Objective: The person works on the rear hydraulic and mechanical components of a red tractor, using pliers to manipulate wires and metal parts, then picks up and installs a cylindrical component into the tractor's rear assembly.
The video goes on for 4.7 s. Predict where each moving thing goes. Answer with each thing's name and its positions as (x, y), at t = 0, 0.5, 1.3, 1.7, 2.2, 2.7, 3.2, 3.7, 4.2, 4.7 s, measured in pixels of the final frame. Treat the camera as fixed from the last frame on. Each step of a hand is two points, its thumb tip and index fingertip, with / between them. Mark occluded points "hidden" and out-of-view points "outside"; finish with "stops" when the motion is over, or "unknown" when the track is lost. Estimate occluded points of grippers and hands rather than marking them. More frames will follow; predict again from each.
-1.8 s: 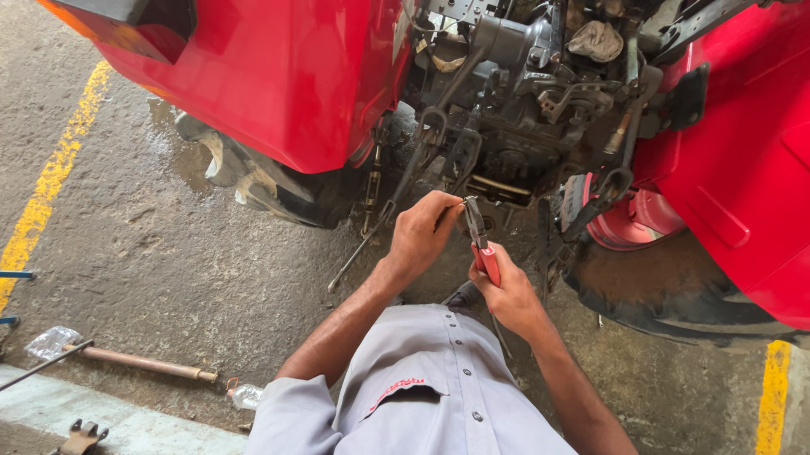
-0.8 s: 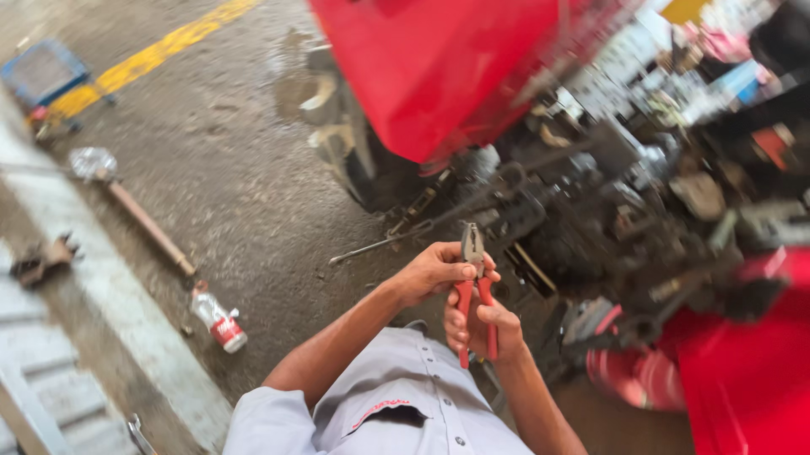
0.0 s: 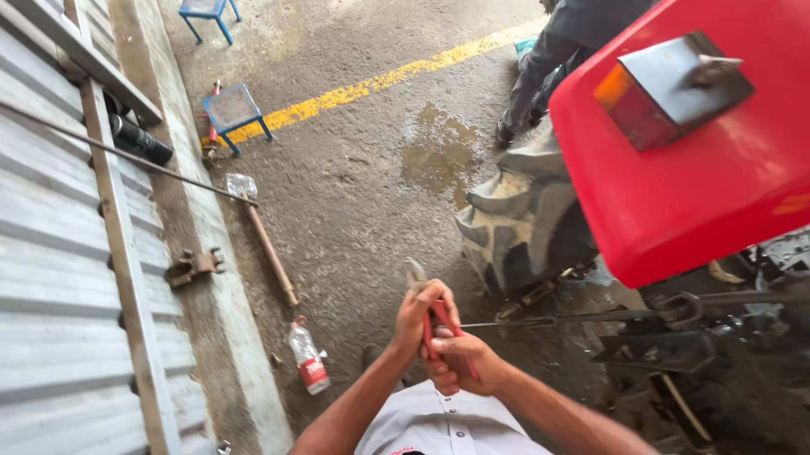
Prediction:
red-handled pliers: (430, 310) (383, 230) (409, 131) (419, 111) (410, 101) (412, 94) (410, 97) (402, 121) (426, 195) (480, 299)
small metal cotter pin: (469, 247) (377, 188) (389, 100) (410, 71) (417, 66) (421, 58) (415, 65) (415, 92) (450, 165) (516, 270)
left hand: (435, 285)/(447, 305) (369, 204)/(371, 201) (392, 104)/(393, 107) (398, 62)/(403, 64) (409, 56)/(411, 65) (410, 44)/(409, 52) (409, 54)/(404, 64) (409, 85)/(406, 90) (439, 159)/(437, 156) (504, 265)/(507, 262)
right hand: (437, 341)/(430, 353) (377, 264)/(376, 265) (410, 145)/(414, 138) (411, 122)/(422, 115) (396, 106)/(414, 100) (395, 100)/(422, 90) (402, 106)/(418, 88) (390, 129)/(413, 117) (410, 197)/(429, 197) (456, 299)/(465, 301)

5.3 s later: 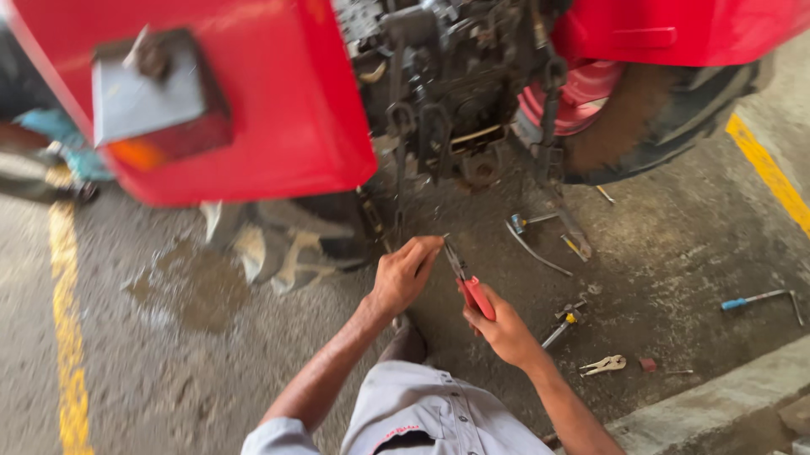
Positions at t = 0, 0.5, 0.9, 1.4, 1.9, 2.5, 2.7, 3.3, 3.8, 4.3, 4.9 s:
red-handled pliers: (466, 279) (482, 224) (536, 134) (497, 10) (479, 5) (471, 6) outside outside (470, 8) (466, 5) (462, 2)
small metal cotter pin: (445, 238) (447, 154) (443, 24) (444, 18) (449, 25) (447, 20) (448, 16) hidden hidden (443, 14) hidden
left hand: (436, 251)/(438, 242) (436, 155)/(437, 152) (436, 21)/(436, 23) (440, 19)/(438, 22) (448, 24)/(442, 29) (445, 21)/(440, 22) (445, 19)/(441, 20) (444, 23)/(439, 22) (445, 22)/(440, 16) (443, 17)/(439, 15) (439, 17)/(435, 13)
right hand: (464, 312)/(458, 287) (483, 237)/(472, 230) (538, 146)/(527, 145) (508, 21)/(496, 16) (494, 10)/(483, 6) (484, 9)/(475, 8) (480, 6)/outside outside (481, 9)/(470, 11) (478, 11)/(469, 7) (473, 10)/outside

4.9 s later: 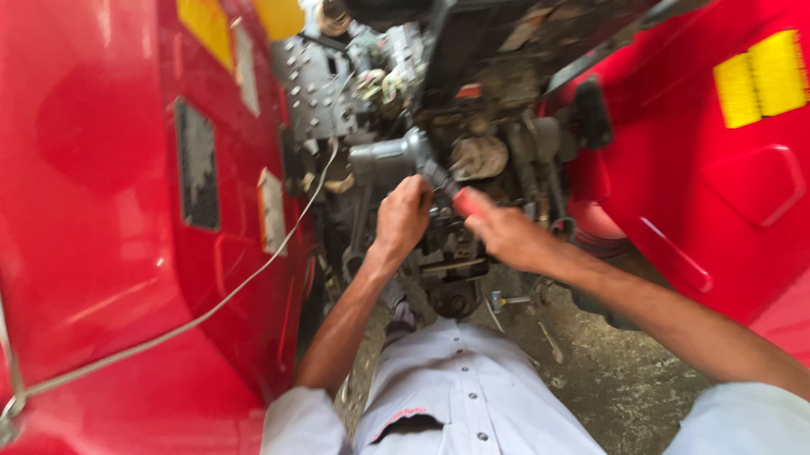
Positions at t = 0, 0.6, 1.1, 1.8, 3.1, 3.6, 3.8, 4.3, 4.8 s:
red-handled pliers: (458, 197) (452, 192) (486, 199) (444, 263) (497, 286) (523, 291) (520, 292) (495, 344) (497, 344)
small metal cotter pin: hidden hidden (360, 222) hidden hidden (504, 336) (481, 316) (458, 299) (458, 298)
left hand: (430, 193)/(423, 192) (421, 189)/(414, 189) (351, 229)/(349, 234) outside (463, 320)/(473, 283) (494, 338)/(492, 331) (468, 318)/(469, 315) (445, 300)/(444, 305) (447, 305)/(444, 311)
right hand: (468, 220)/(463, 186) (468, 215)/(459, 187) (506, 215)/(489, 191) (465, 274)/(441, 257) (487, 326)/(483, 306) (517, 335)/(502, 301) (522, 331)/(499, 300) (512, 390)/(483, 343) (516, 383)/(492, 351)

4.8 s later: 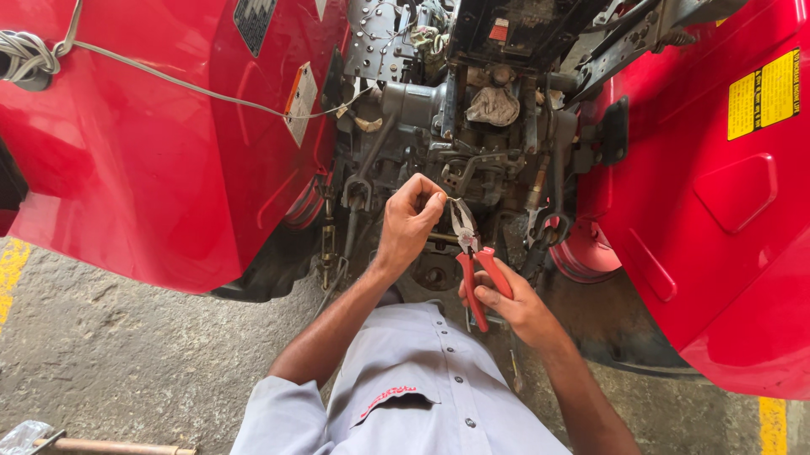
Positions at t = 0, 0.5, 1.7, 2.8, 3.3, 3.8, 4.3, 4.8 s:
red-handled pliers: (473, 258) (471, 260) (478, 260) (483, 249) (479, 223) (469, 212) (472, 219) (470, 226)
small metal cotter pin: (452, 198) (455, 201) (457, 197) (465, 183) (480, 151) (466, 137) (476, 148) (475, 154)
left hand: (441, 195)/(437, 203) (446, 194)/(443, 202) (450, 187)/(446, 192) (454, 181)/(465, 188) (488, 223)/(499, 245) (491, 213)/(484, 232) (457, 143)/(470, 144) (465, 140)/(469, 149)
right hand: (480, 291)/(467, 269) (475, 294)/(456, 273) (489, 296)/(468, 263) (492, 283)/(468, 257) (474, 259)/(454, 274) (471, 237)/(455, 265) (459, 264)/(440, 263) (460, 270)/(435, 257)

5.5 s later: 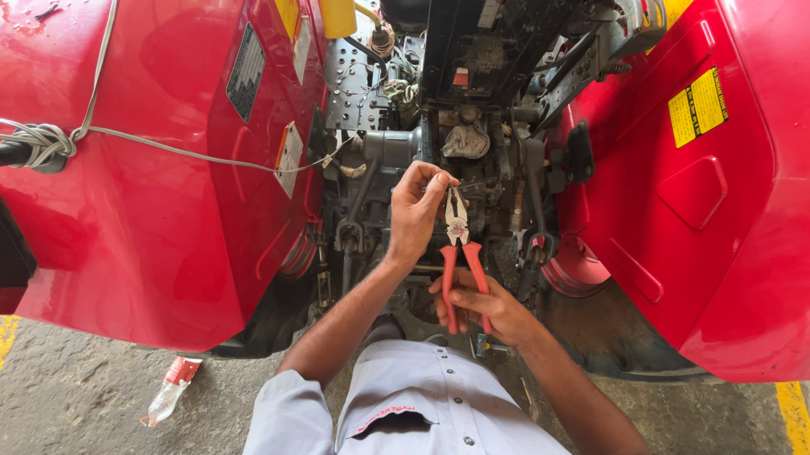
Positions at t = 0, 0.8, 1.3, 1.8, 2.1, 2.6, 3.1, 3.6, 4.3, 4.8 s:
red-handled pliers: (459, 253) (459, 236) (471, 245) (478, 252) (482, 256) (481, 256) (480, 258) (489, 253) (501, 261) (467, 217)
small metal cotter pin: (453, 186) (450, 172) (464, 183) (449, 210) (447, 227) (447, 238) (443, 239) (449, 229) (422, 195) (421, 172)
left hand: (442, 174)/(446, 180) (477, 230)/(476, 254) (441, 196)/(457, 184) (446, 209)/(450, 205) (449, 230)/(441, 224) (447, 242)/(428, 240) (445, 244)/(429, 241) (446, 235)/(443, 227) (414, 199)/(417, 192) (419, 176)/(415, 177)
right hand: (453, 294)/(436, 291) (456, 273)/(446, 286) (471, 286)/(459, 284) (480, 282)/(487, 267) (492, 280)/(498, 261) (510, 279)/(504, 258) (506, 280)/(503, 265) (510, 276)/(508, 256) (506, 284)/(497, 271) (466, 239)/(464, 234)

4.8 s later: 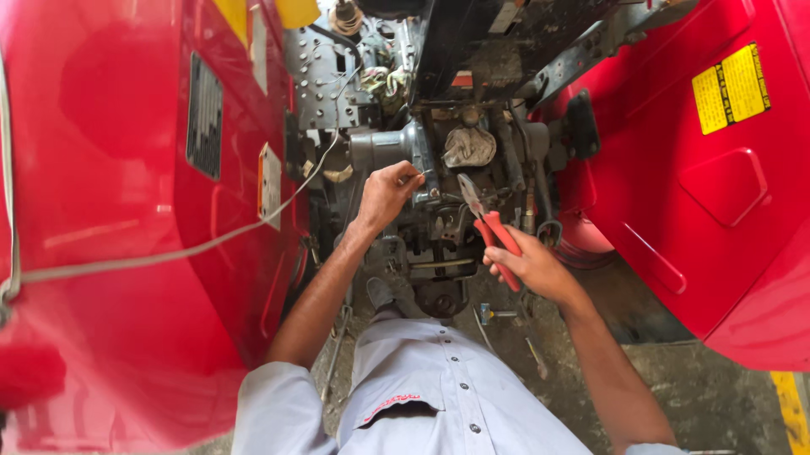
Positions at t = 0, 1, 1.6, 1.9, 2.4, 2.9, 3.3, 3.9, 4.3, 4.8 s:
red-handled pliers: (486, 224) (446, 192) (440, 176) (441, 174) (444, 187) (447, 176) (448, 176) (456, 185) (449, 180) (452, 174)
right hand: (490, 251)/(484, 240) (450, 207)/(447, 193) (446, 197)/(446, 179) (447, 194)/(448, 174) (453, 201)/(455, 199) (456, 195)/(457, 185) (458, 196)/(461, 187) (462, 199)/(461, 196) (455, 200)/(457, 189) (461, 197)/(464, 178)

